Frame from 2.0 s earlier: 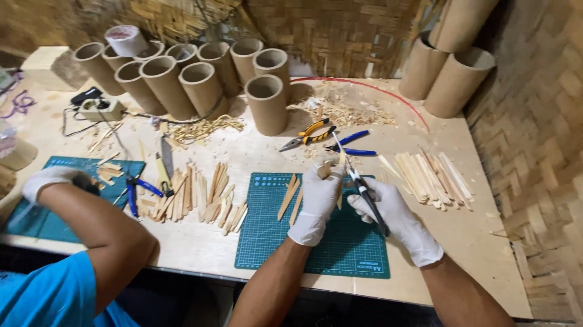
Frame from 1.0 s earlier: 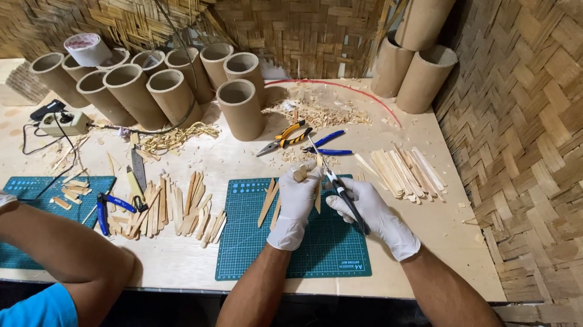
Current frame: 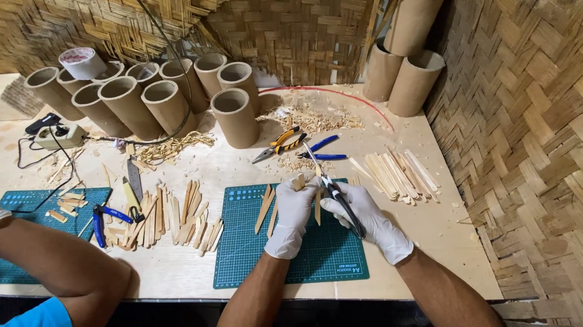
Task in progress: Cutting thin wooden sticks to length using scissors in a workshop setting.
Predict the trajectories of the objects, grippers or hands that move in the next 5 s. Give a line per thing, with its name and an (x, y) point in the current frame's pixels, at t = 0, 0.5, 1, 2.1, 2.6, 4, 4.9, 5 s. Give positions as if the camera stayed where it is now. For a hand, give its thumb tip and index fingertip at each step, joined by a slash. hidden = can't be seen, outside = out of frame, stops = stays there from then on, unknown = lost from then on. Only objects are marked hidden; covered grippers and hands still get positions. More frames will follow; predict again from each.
black-handled scissors: (330, 186) (339, 178) (370, 158) (334, 183) (323, 190) (329, 191) stops
flat wooden stick: (318, 194) (310, 192) (260, 219) stops
left hand: (324, 175)/(324, 181) (318, 171)/(315, 171) (283, 183)/(271, 186) (310, 173)/(311, 168) (306, 171)/(305, 163) (315, 176)/(314, 172) (323, 180)/(322, 177) (323, 179)/(323, 178)
right hand: (319, 202)/(322, 197) (323, 190)/(328, 183) (353, 164)/(362, 158) (319, 195)/(318, 183) (315, 208)/(313, 195) (318, 210)/(318, 196) (318, 204)/(319, 192) (319, 204)/(321, 193)

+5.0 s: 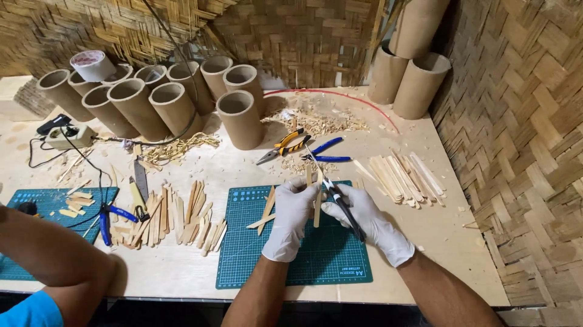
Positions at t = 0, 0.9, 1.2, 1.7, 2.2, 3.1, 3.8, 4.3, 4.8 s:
black-handled scissors: (332, 191) (360, 170) (351, 177) (332, 188) (330, 190) (334, 191) (332, 190) (337, 184) (348, 183)
flat wooden stick: (318, 197) (328, 167) (328, 189) (305, 187) (308, 190) (318, 199) (317, 197) (314, 195) hidden
left hand: (325, 181)/(325, 180) (290, 172)/(288, 160) (325, 190)/(331, 180) (307, 170)/(307, 175) (310, 173)/(308, 182) (323, 180)/(324, 179) (323, 180)/(323, 180) (320, 178)/(319, 174) (304, 186)/(304, 177)
right hand: (321, 206)/(323, 195) (344, 187)/(352, 163) (335, 193)/(345, 165) (322, 204)/(322, 195) (322, 208)/(319, 195) (323, 207)/(323, 194) (320, 206)/(321, 197) (322, 193)/(326, 189) (331, 189)/(337, 178)

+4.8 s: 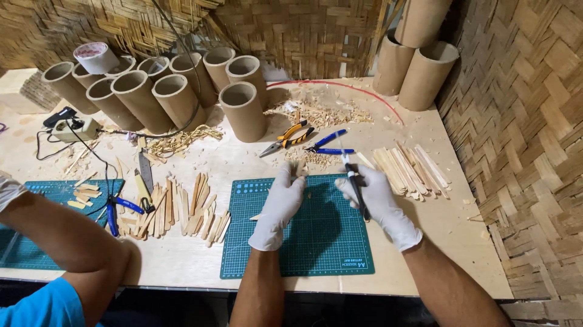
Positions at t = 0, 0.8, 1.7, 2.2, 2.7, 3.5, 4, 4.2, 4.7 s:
black-handled scissors: (352, 175) (332, 185) (338, 185) (337, 184) (337, 177) (361, 168) (333, 184) stops
flat wooden stick: hidden (313, 185) (322, 192) (322, 190) (316, 179) (333, 176) (310, 182) stops
left hand: (307, 178)/(307, 169) (317, 171)/(316, 162) (329, 176)/(324, 161) (326, 176)/(321, 160) (319, 166)/(312, 154) (330, 178)/(330, 178) (316, 164)/(314, 160) stops
right hand: (334, 181)/(340, 171) (321, 200)/(322, 185) (321, 197)/(324, 189) (323, 196)/(326, 191) (317, 195)/(325, 177) (340, 177)/(349, 155) (323, 200)/(322, 190) (322, 200)/(323, 188) (319, 203)/(320, 189)

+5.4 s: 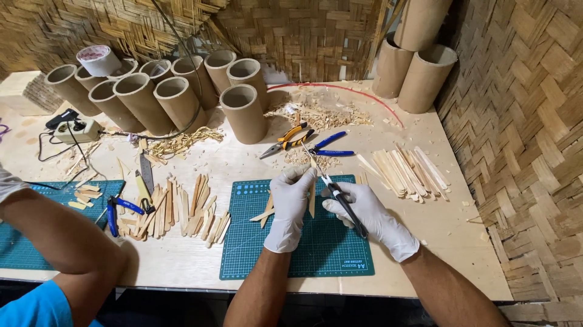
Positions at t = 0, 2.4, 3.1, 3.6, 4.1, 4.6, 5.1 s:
black-handled scissors: (333, 189) (362, 156) stops
bunch of pointed wooden sticks: (268, 210) (268, 210) (268, 210) (268, 210) (268, 210) (268, 210) (283, 198)
flat wooden stick: (312, 189) (295, 201) stops
right hand: (322, 204)/(321, 192) (352, 167)/(363, 157) (353, 169)/(360, 159) (351, 171)/(359, 163) (348, 172)/(358, 160) (352, 169)/(359, 166) (351, 168)/(358, 163)

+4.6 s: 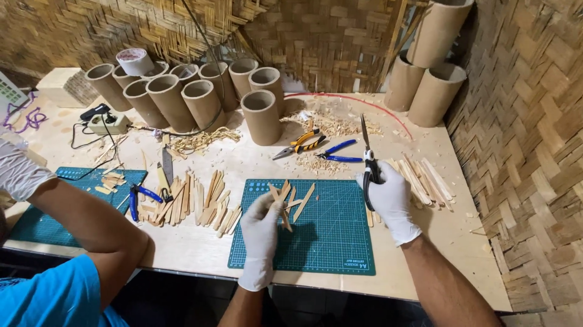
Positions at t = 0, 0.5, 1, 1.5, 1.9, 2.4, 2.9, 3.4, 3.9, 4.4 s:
black-handled scissors: (369, 162) (366, 163) (369, 157) (368, 161) (369, 159) (369, 161) (379, 156) (418, 143) (417, 144) (411, 143)
bunch of pointed wooden sticks: (289, 198) (292, 196) (296, 193) (295, 196) (285, 182) (279, 190) (276, 192) (269, 203) stops
left hand: (286, 199)/(283, 192) (297, 198)/(289, 191) (299, 208)/(283, 202) (286, 205)/(284, 204) (285, 186)/(286, 184) (290, 192)/(290, 184) (274, 197)/(272, 197) (347, 200)/(351, 183) (361, 205)/(364, 180) (372, 200)/(375, 171)
right hand: (360, 173)/(366, 171) (359, 172)/(365, 168) (362, 170)/(368, 165) (361, 170)/(367, 167) (361, 170)/(366, 169) (359, 172)/(365, 172) (372, 166)/(376, 161) (400, 154)/(412, 150) (401, 153)/(411, 155) (396, 154)/(404, 155)

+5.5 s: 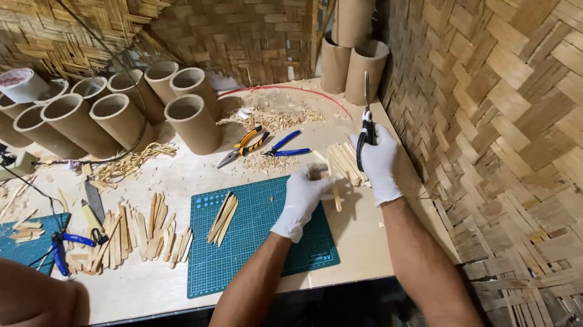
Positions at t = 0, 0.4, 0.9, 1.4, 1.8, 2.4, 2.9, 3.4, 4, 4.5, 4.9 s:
black-handled scissors: (367, 123) (367, 121) (368, 120) (369, 120) (337, 135) (318, 155) (315, 163) (296, 179) stops
flat wooden stick: hidden hidden hidden (326, 181) (303, 170) (301, 195) (293, 199) (277, 175) (277, 180) (279, 186) (279, 188)
left hand: (335, 177)/(327, 168) (322, 159)/(324, 162) (331, 156)/(327, 151) (309, 161)/(311, 164) (301, 182)/(304, 180) (306, 181)/(307, 183) (309, 180)/(305, 182) (281, 171)/(279, 159) (281, 173)/(275, 159) (281, 171)/(275, 160) (278, 172)/(277, 164)
right hand: (353, 135)/(362, 129) (353, 134)/(363, 131) (352, 134)/(363, 131) (353, 134)/(364, 127) (320, 154)/(326, 138) (304, 171)/(310, 150) (302, 177)/(308, 155) (285, 193)/(287, 186) (285, 198)/(286, 187) stops

